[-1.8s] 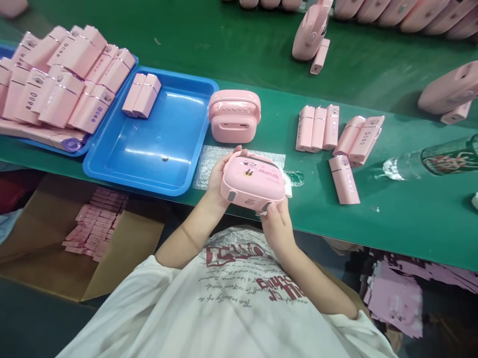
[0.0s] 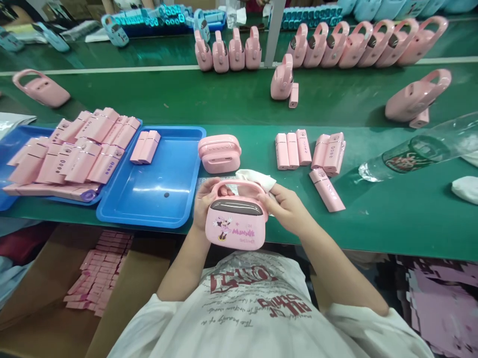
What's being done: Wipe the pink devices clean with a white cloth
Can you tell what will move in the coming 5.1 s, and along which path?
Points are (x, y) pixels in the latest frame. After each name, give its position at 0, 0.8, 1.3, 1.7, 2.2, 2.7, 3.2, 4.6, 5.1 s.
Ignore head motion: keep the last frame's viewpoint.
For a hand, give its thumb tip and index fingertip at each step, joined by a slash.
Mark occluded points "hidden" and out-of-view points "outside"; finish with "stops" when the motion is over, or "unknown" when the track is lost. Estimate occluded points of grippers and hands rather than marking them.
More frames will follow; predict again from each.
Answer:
white cloth: (254, 180) (294, 110) (224, 68) (222, 77) (301, 133) (279, 109) (246, 91) (252, 173) (247, 204)
pink speaker with handle: (237, 219) (253, 144) (201, 79) (206, 79) stops
pink speaker with handle: (220, 154) (220, 154) (220, 154) (220, 154) (220, 154) (221, 156) (222, 162) (239, 199) (230, 198)
pink rectangular microphone: (303, 147) hidden hidden hidden (301, 146) (283, 118) (263, 106) stops
left hand: (220, 192)/(219, 181) (225, 196)/(226, 179) (227, 201)/(235, 198) (223, 194)/(231, 190) (224, 175)/(219, 153) (212, 155)/(212, 137) (207, 163)/(217, 155) (231, 185)/(236, 171) (227, 182)/(232, 170)
right hand: (255, 195)/(244, 184) (276, 130)/(282, 130) (209, 70)/(216, 72) (216, 72)/(222, 70) (293, 137)/(298, 135) (274, 114)/(279, 112) (235, 88)/(240, 90) (254, 199)/(241, 190) (251, 220)/(234, 204)

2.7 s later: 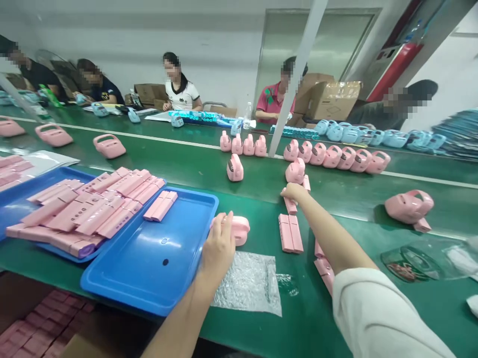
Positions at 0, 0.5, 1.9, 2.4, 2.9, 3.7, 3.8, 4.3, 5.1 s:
white cloth: (285, 192) (259, 175) (264, 257) (259, 298) (255, 256) (267, 245) (268, 246) (259, 267) (262, 272)
pink speaker with handle: (235, 230) (234, 237) (247, 283) (237, 281) (240, 284) (250, 273) (246, 273) (235, 277) (228, 277)
pink rectangular microphone: (290, 204) (276, 202) stops
left hand: (228, 231)/(232, 216) (224, 239)/(234, 233) (243, 269)/(249, 252) (240, 264)/(245, 250) (240, 265)/(245, 250) (249, 289)/(254, 260) (235, 274)/(240, 259) (220, 261)/(219, 268) (209, 250)/(207, 266)
right hand: (280, 195)/(284, 193) (251, 172)/(254, 173) (266, 291)/(252, 276) (262, 324)/(246, 297) (258, 272)/(243, 268) (268, 259)/(259, 255) (271, 259)/(260, 257) (261, 301)/(260, 263) (257, 297)/(245, 280)

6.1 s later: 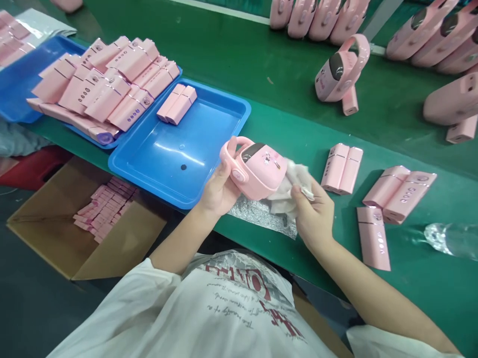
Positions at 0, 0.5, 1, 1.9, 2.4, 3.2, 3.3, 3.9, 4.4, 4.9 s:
white cloth: (291, 187) (269, 186) (283, 192) (305, 174) (304, 174) (318, 181) (324, 172) (278, 36) (272, 50) (330, 169)
pink speaker with handle: (255, 169) (262, 170) (263, 169) (258, 173) (259, 180) (276, 215) (283, 209) (269, 70) (264, 59) (264, 59)
pink rectangular microphone: (335, 167) (335, 167) (335, 167) (335, 167) (335, 167) (335, 167) (335, 167) (335, 167) (335, 167) (331, 156)
left hand: (230, 160)/(248, 143) (249, 173)/(260, 149) (228, 155)/(244, 144) (228, 156)/(252, 148) (239, 160)/(258, 151) (255, 204)/(268, 180) (255, 197)/(263, 175) (213, 206)/(226, 200) (179, 117)/(176, 113) (184, 116)/(183, 107)
right hand: (293, 186)/(295, 170) (264, 211)/(248, 198) (276, 214)/(276, 197) (293, 200)/(301, 166) (300, 196)/(284, 174) (294, 184)/(301, 191) (296, 177)/(308, 184) (262, 35)/(270, 41) (255, 46)/(263, 49) (314, 177)/(331, 151)

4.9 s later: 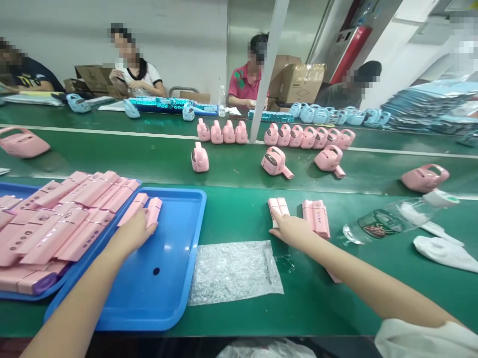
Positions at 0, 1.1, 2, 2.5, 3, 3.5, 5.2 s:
white cloth: (278, 221) (242, 208) (261, 270) (258, 247) (247, 270) (271, 234) (251, 294)
pink rectangular microphone: (274, 210) (265, 192) stops
pink rectangular microphone: (153, 212) (214, 259) (234, 273) (240, 275) (234, 297) (247, 280) (239, 270)
left hand: (156, 221)/(152, 213) (212, 274)/(213, 258) (217, 264)/(245, 265) (233, 266)/(252, 278) (205, 266)/(251, 269) (241, 269)/(258, 267) (230, 270)/(246, 267)
right hand: (272, 231)/(272, 208) (237, 202)/(239, 204) (271, 263)/(260, 274) (257, 265)/(247, 260) (255, 287)/(241, 288) (272, 244)/(265, 240) (264, 295)/(247, 298)

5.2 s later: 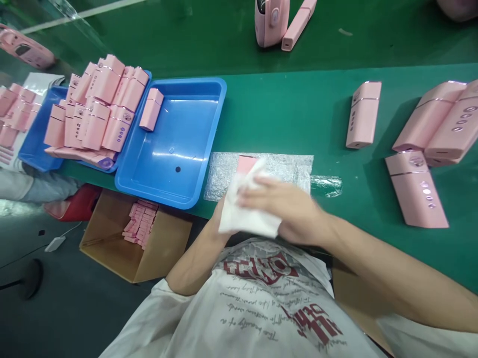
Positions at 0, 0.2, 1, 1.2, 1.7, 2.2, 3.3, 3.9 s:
white cloth: (248, 204) (312, 134) (293, 184) (283, 197) (387, 146) (416, 128) hidden (241, 192)
pink rectangular microphone: (245, 179) (245, 193) (238, 197) (240, 200) (339, 166) (384, 145) (387, 135) (387, 135)
pink rectangular microphone: (151, 108) (151, 108) (151, 108) (151, 108) (151, 108) (145, 106) (264, 175) (253, 168)
left hand: (235, 178)/(259, 178) (236, 177)/(266, 176) (232, 170)/(266, 176) (239, 172)/(261, 200) (252, 218)/(270, 198) (161, 121)/(149, 118) (265, 169)/(267, 178) (211, 153)/(264, 173)
right hand: (266, 208)/(241, 206) (316, 145)/(300, 137) (293, 175)/(276, 176) (267, 178)/(264, 160) (362, 120)/(363, 121) (418, 91)/(420, 93) unknown

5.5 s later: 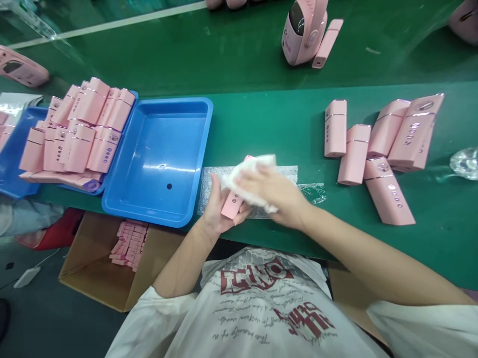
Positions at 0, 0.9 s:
right hand: (257, 198)/(238, 191) (252, 209)/(231, 201)

